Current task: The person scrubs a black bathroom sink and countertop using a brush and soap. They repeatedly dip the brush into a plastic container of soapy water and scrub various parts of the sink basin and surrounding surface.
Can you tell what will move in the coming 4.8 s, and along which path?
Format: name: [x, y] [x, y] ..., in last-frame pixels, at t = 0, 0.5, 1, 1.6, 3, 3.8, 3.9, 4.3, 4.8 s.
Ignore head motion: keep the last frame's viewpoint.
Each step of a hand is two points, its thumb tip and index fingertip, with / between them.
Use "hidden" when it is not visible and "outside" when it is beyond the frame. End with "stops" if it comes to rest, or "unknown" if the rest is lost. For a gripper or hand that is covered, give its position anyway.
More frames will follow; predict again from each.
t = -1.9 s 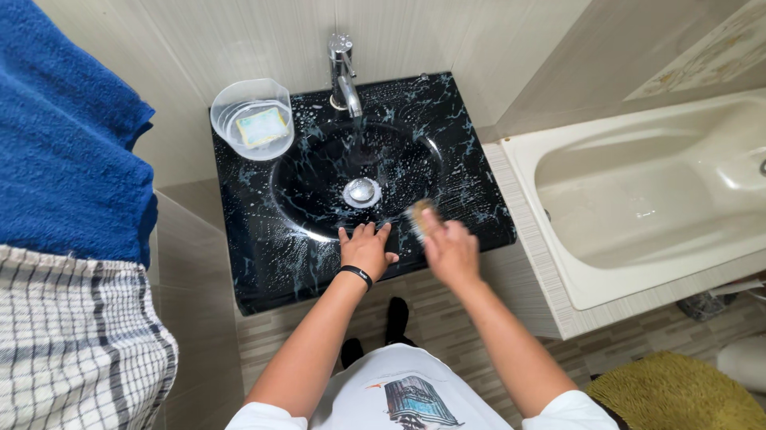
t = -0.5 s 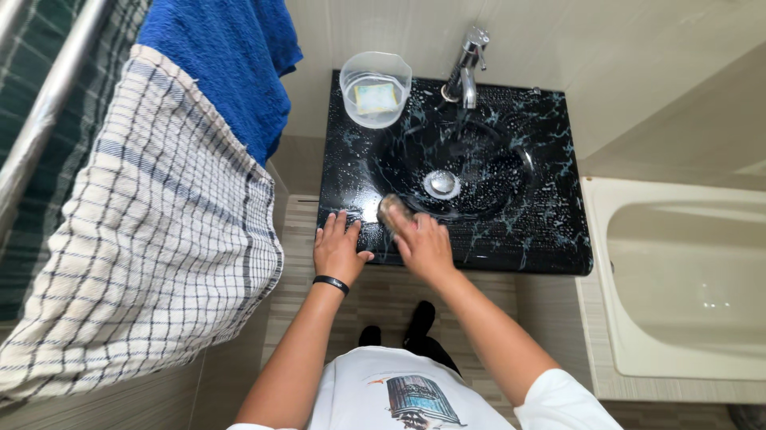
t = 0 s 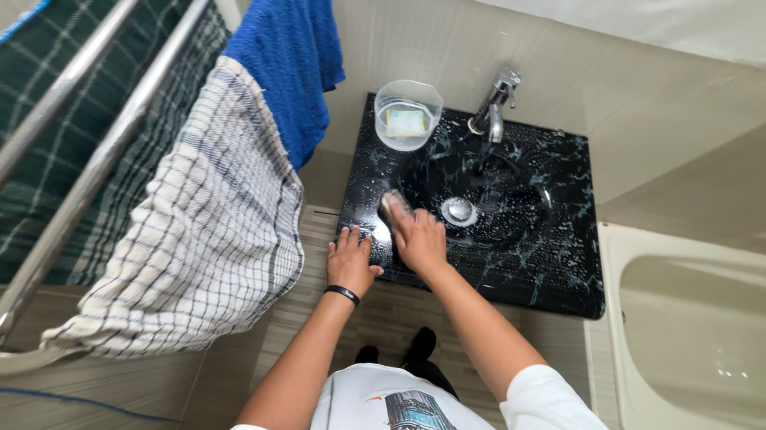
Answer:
wooden scrub brush with white bristles: [395, 210] [397, 196] [384, 181] [425, 204] [431, 187] [433, 198] [435, 172] [415, 102] [422, 106]
left hand: [381, 271]/[369, 237] [386, 269]/[371, 236] [386, 270]/[372, 241] [395, 281]/[393, 229] [432, 248]/[410, 206] [413, 227]/[396, 186] [410, 222]/[393, 181] [407, 210]/[393, 168] [404, 202]/[392, 160]
right hand: [396, 232]/[389, 203] [398, 217]/[389, 190] [384, 200]/[378, 169] [429, 211]/[435, 188] [430, 198]/[442, 168] [434, 203]/[432, 186] [436, 176]/[437, 160] [421, 109]/[426, 87] [424, 117]/[425, 102]

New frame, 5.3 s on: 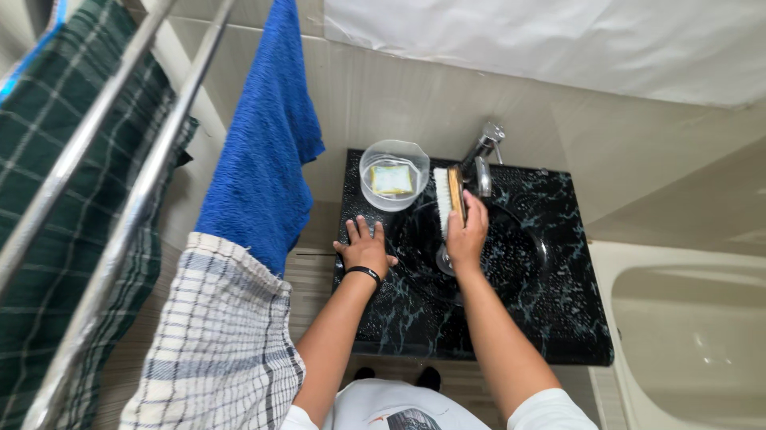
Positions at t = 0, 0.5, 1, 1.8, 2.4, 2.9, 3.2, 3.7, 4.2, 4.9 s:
wooden scrub brush with white bristles: [451, 198] [435, 248] [483, 257] [460, 253] [501, 242] [455, 283] [532, 286] [553, 314] [552, 332] [548, 353]
left hand: [396, 262]/[378, 222] [393, 263]/[376, 227] [397, 267]/[385, 237] [399, 269]/[387, 244] [398, 269]/[387, 244] [397, 271]/[389, 244] [409, 282]/[395, 259] [441, 312]/[429, 292] [440, 313]/[426, 290] [462, 334]/[461, 289]
right hand: [455, 212]/[466, 194] [434, 262]/[435, 230] [485, 268]/[480, 252] [464, 268]/[462, 247] [510, 266]/[494, 246] [467, 304]/[458, 279] [532, 309]/[538, 280] [547, 337]/[560, 307] [542, 353]/[566, 327] [536, 358]/[570, 363]

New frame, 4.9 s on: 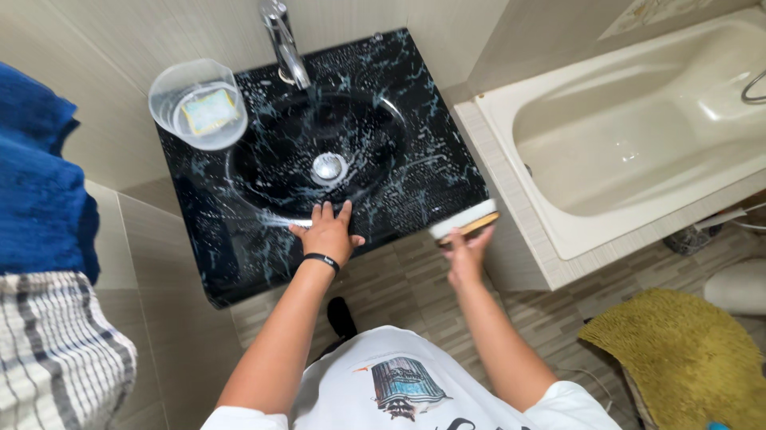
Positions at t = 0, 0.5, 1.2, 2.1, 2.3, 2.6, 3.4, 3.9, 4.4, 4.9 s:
wooden scrub brush with white bristles: [464, 223] [444, 229] [421, 241] [434, 239] [406, 250] [429, 235] [382, 261] [307, 287] [285, 298] [368, 251]
left hand: [363, 241]/[347, 201] [365, 256]/[355, 219] [377, 283]/[367, 259] [407, 275]/[385, 266] [389, 264]/[388, 262] [408, 251]/[406, 251] [361, 272]/[362, 274] [281, 302]/[284, 300] [257, 312]/[262, 313] [345, 263]/[352, 275]
right hand: [452, 232]/[488, 223] [437, 236]/[465, 230] [410, 246]/[419, 237] [423, 240]/[425, 237] [395, 253]/[394, 251] [417, 239]/[417, 235] [384, 263]/[377, 264] [305, 289]/[299, 290] [284, 298]/[279, 303] [367, 249]/[369, 249]

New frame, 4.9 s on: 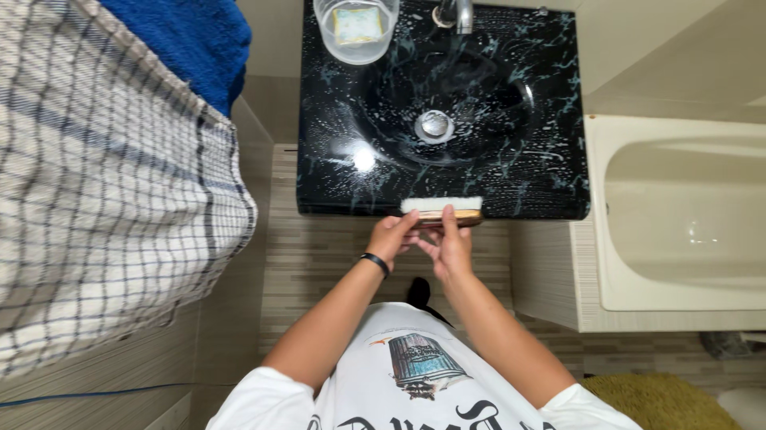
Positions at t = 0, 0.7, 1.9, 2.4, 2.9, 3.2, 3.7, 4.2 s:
wooden scrub brush with white bristles: [442, 211] [453, 181] [361, 137] [339, 123] [345, 91] [353, 102] [518, 122] [539, 156]
left hand: [413, 214]/[412, 228] [393, 208]/[377, 190] [334, 197]/[312, 173] [343, 191]/[319, 168] [356, 187]/[327, 152] [365, 161]/[331, 124] [423, 183]/[406, 152] [470, 188]/[463, 154]
right hand: [449, 209]/[443, 210] [445, 194]/[465, 160] [363, 152]/[358, 113] [346, 136]/[337, 96] [350, 110]/[342, 70] [357, 124]/[351, 85] [508, 140]/[517, 104] [533, 174]/[552, 140]

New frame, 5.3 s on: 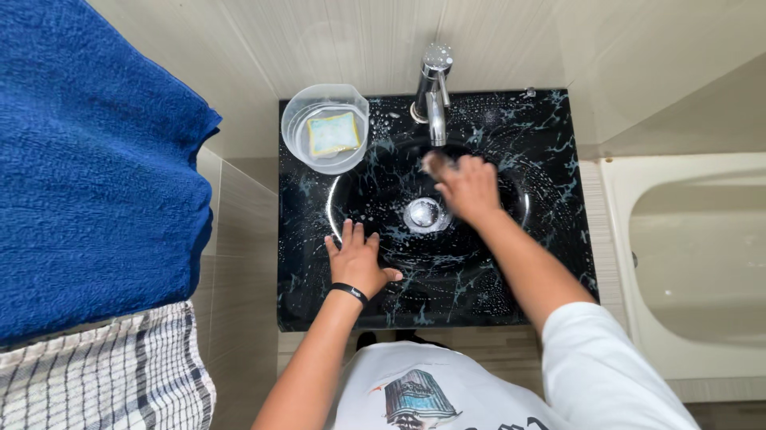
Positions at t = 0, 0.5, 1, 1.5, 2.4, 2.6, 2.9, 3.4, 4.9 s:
wooden scrub brush with white bristles: [440, 167] [411, 223] [439, 234] [362, 190] [543, 160] [557, 136] [493, 137] [484, 107] [499, 233]
clear plastic container with sponge: [327, 128] [327, 128] [327, 128] [327, 128] [325, 120] [326, 129] [336, 132] [389, 162] [518, 103]
left hand: [400, 278]/[373, 234] [390, 278]/[364, 231] [384, 274]/[356, 229] [380, 265]/[345, 217] [313, 143]/[279, 152] [312, 153]/[304, 150] [319, 164]/[325, 156] [351, 194]/[351, 177] [451, 194]/[441, 173]
right hand: [441, 190]/[446, 171] [418, 233]/[395, 216] [435, 243]/[427, 226] [371, 208]/[371, 164] [545, 180]/[550, 143] [549, 151]/[564, 118] [495, 158]/[486, 124] [480, 132]/[477, 90] [507, 255]/[494, 219]

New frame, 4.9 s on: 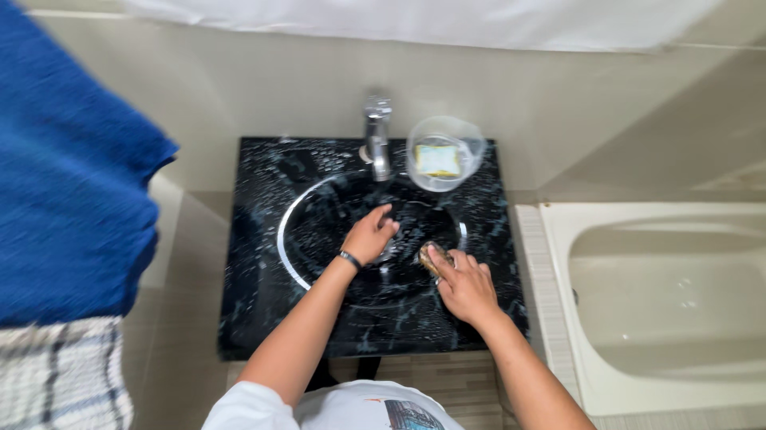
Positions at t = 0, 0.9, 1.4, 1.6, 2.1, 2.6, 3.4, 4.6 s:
wooden scrub brush with white bristles: [436, 260] [318, 216] [287, 194] [330, 146] [321, 151] [259, 177] [243, 173] [253, 236]
left hand: [394, 226]/[386, 207] [300, 279]/[266, 242] [306, 266]/[279, 230] [306, 265]/[277, 227] [304, 263]/[276, 226] [301, 263]/[274, 227] [297, 266]/[273, 230] [268, 293]/[257, 273]
right hand: [444, 281]/[430, 247] [332, 231]/[306, 204] [308, 206]/[277, 185] [341, 171]/[317, 143] [331, 171]/[307, 144] [282, 188]/[245, 175] [266, 185]/[227, 173] [268, 248]/[255, 210]

